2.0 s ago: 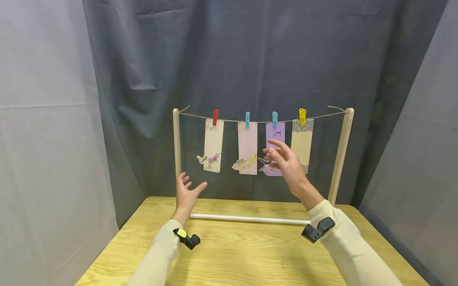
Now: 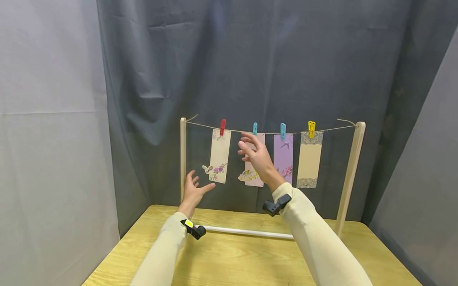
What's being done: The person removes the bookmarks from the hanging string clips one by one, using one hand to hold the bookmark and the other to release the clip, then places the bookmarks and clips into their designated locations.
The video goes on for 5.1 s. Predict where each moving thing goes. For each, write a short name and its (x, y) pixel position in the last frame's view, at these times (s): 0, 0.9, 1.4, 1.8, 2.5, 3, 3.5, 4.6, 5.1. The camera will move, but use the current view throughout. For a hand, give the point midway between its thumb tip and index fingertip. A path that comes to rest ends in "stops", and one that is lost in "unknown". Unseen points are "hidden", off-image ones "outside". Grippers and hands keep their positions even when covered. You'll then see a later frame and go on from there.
left hand: (211, 176) (214, 176) (217, 175) (223, 176) (220, 178) (220, 178) (219, 175) stops
right hand: (247, 138) (239, 127) (236, 125) (236, 123) (230, 123) (225, 126) (227, 123) (234, 124) (237, 123)

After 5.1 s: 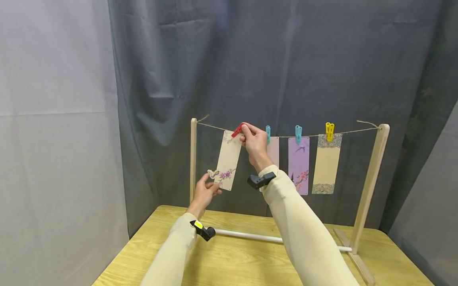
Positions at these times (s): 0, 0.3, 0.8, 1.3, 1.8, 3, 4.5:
red clothespin: (238, 130) (239, 130) (240, 130) (242, 128) (243, 127) (246, 126) (248, 132)
right hand: (249, 124) (250, 124) (251, 123) (253, 123) (255, 122) (258, 122) (260, 128)

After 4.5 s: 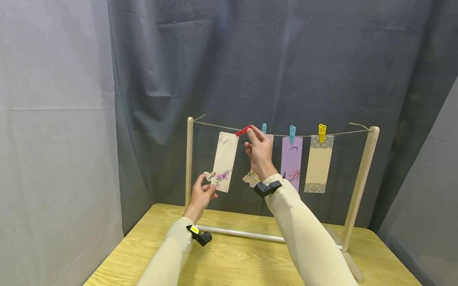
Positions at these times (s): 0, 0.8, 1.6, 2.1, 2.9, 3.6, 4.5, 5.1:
cream bookmark with purple flowers and bird: (225, 162) (226, 164) (224, 169) (224, 171) (224, 175) (223, 179) (220, 188) (222, 193)
red clothespin: (243, 131) (246, 135) (247, 141) (247, 144) (250, 150) (253, 156) (258, 169) (263, 176)
left hand: (221, 179) (220, 182) (218, 186) (217, 188) (220, 192) (217, 197) (216, 205) (216, 211)
right hand: (255, 127) (258, 132) (261, 137) (260, 140) (263, 146) (266, 153) (271, 165) (276, 171)

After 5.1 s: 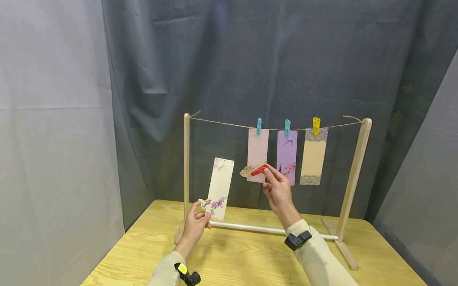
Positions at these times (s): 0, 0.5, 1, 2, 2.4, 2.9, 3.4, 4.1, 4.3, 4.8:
cream bookmark with purple flowers and bird: (220, 188) (219, 197) (216, 201) (212, 210) (210, 214) (209, 216) (208, 218) (207, 221) (207, 222) (206, 228)
red clothespin: (259, 170) (265, 178) (268, 184) (277, 203) (280, 209) (288, 218) (295, 227) (307, 227) (308, 227) (310, 231)
left hand: (214, 205) (213, 214) (210, 219) (207, 227) (205, 231) (204, 234) (203, 236) (202, 238) (199, 240) (198, 244)
right hand: (272, 166) (278, 173) (281, 180) (289, 197) (293, 204) (299, 211) (304, 217) (313, 218) (315, 218) (315, 222)

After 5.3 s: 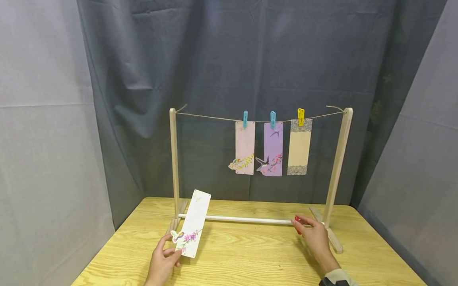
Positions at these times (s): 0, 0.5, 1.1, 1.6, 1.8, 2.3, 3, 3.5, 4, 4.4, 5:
cream bookmark with purple flowers and bird: (195, 223) (196, 226) (192, 235) (186, 241) (186, 242) stops
red clothespin: (298, 222) (298, 225) (298, 227) (298, 230) (299, 231) (300, 233) stops
left hand: (186, 239) (187, 242) (183, 248) (181, 250) (181, 251) (180, 254) stops
right hand: (299, 215) (298, 220) (297, 223) (297, 225) (297, 226) (297, 228) (298, 229) stops

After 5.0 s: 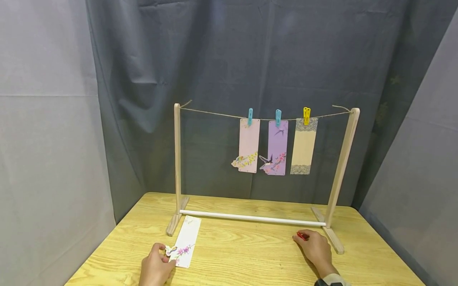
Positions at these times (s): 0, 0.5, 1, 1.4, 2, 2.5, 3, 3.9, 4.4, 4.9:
left hand: (179, 253) (179, 253) (178, 253) (178, 252) (182, 249) (184, 249) (187, 249) (190, 249) stops
right hand: (300, 232) (300, 232) (299, 233) (299, 232) (300, 231) (301, 231) (301, 230) (302, 227) (302, 227) (305, 222)

